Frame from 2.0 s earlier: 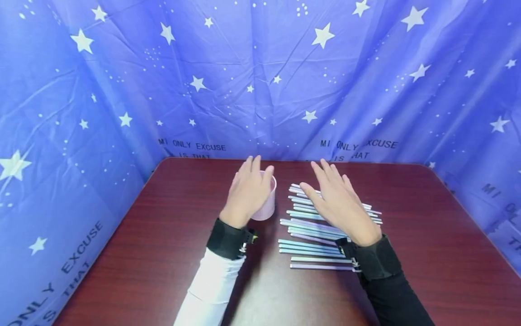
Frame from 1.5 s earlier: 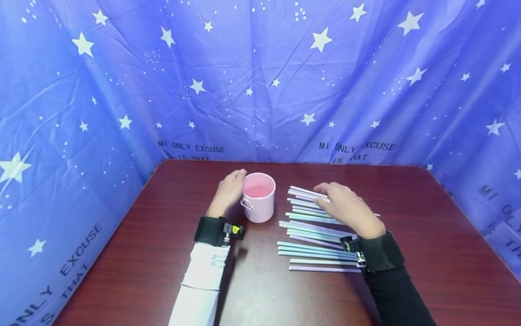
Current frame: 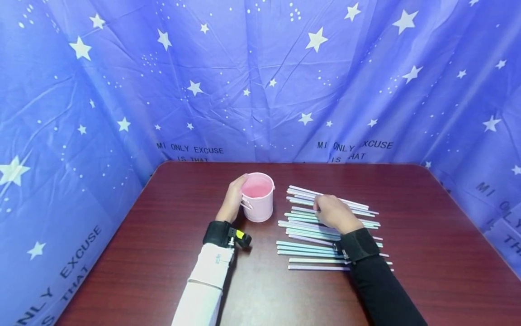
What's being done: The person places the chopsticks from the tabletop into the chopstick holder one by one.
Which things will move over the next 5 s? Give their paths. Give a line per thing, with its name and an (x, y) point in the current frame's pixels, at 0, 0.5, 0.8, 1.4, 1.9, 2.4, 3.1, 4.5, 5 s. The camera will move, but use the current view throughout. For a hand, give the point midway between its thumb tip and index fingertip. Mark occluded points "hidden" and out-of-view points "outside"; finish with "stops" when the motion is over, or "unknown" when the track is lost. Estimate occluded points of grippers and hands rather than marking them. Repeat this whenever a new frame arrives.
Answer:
purple chopstick: (333, 213) (319, 186) (309, 166) (280, 186) (274, 188) stops
green chopstick: hidden (330, 217) (330, 217) (330, 217) (330, 217) (331, 219) (332, 218) (290, 179) (274, 190)
right hand: (321, 213) (318, 178) (316, 165) (302, 173) (311, 189) (315, 219) (313, 211) (310, 167) (310, 172)

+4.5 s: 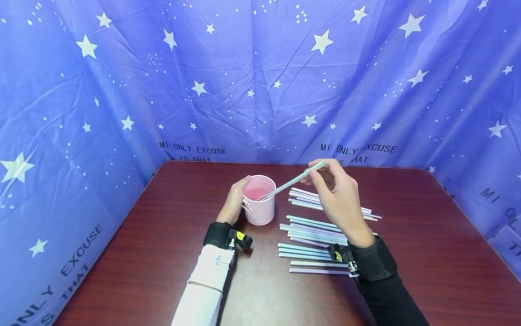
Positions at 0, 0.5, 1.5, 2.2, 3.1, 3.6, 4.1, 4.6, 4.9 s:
green chopstick: (293, 181) (277, 192) (277, 192) (277, 192) (277, 192) hidden hidden hidden hidden
green chopstick: (331, 225) (331, 225) (332, 227) (322, 202) (295, 175) (276, 190) (276, 190) hidden hidden
right hand: (314, 169) (314, 174) (316, 224) (314, 194) (310, 170) (312, 171) (309, 196) (311, 231) (312, 226)

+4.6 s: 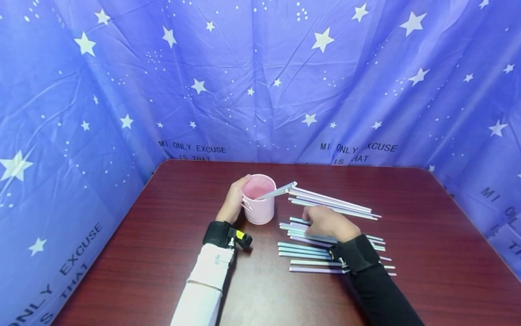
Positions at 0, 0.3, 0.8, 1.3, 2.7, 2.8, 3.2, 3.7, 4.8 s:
blue chopstick: (335, 228) (335, 228) (336, 229) (334, 218) (284, 184) (279, 188) (273, 191) (273, 191) hidden
right hand: (312, 230) (312, 226) (312, 224) (311, 204) (301, 175) (301, 176) (313, 173) (304, 214) (309, 227)

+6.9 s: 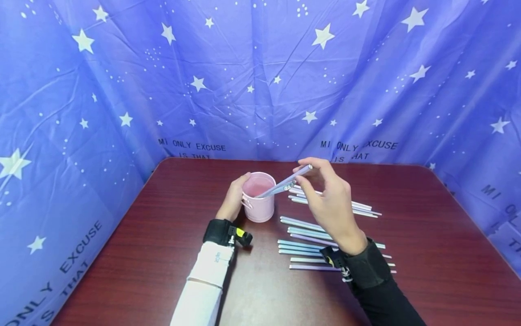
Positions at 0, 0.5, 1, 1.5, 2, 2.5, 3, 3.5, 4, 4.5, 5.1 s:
purple chopstick: (285, 182) (276, 189) (276, 189) (276, 189) (276, 189) (276, 189) (276, 189) (276, 189) (276, 189) hidden hidden
purple chopstick: (326, 229) (326, 229) (326, 229) (326, 229) (325, 229) (326, 229) (325, 222) (314, 189) (298, 170) (281, 185) (273, 188)
right hand: (302, 170) (301, 174) (306, 197) (303, 234) (305, 228) (305, 229) (306, 218) (317, 175) (310, 167) (295, 176) (304, 182)

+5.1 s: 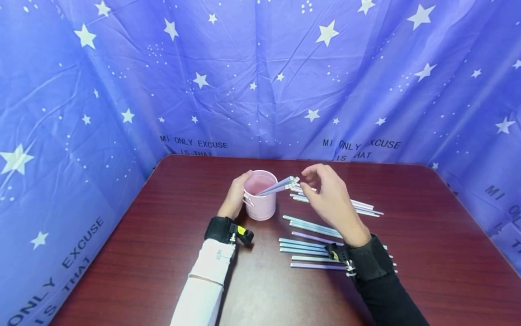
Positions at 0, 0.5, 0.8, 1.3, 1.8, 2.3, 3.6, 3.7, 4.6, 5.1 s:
green chopstick: (327, 229) (327, 229) (327, 230) (330, 228) (325, 221) (316, 196) (278, 185) stops
right hand: (307, 180) (306, 228) (309, 227) (308, 227) (309, 213) (313, 180) (302, 173) (305, 171) (303, 230) (303, 240)

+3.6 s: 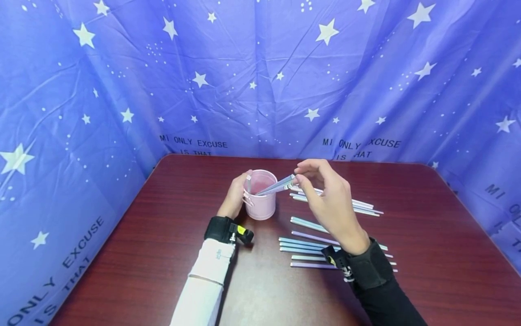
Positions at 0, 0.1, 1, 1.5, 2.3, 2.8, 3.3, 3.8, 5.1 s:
bunch of pastel chopsticks: (330, 246) (330, 246) (330, 246) (329, 246) (333, 231) (333, 231) (334, 228) (334, 226) (328, 221)
purple chopstick: (344, 267) (344, 267) (344, 267) (344, 267) (344, 267) (344, 258) (339, 231) (339, 227) hidden
blue chopstick: (337, 232) (337, 232) (337, 232) (336, 232) (336, 226) (336, 224) (336, 222) (336, 221) (324, 204)
right hand: (302, 172) (305, 171) (304, 229) (303, 240) (300, 232) (298, 236) (306, 226) (307, 227) (315, 168)

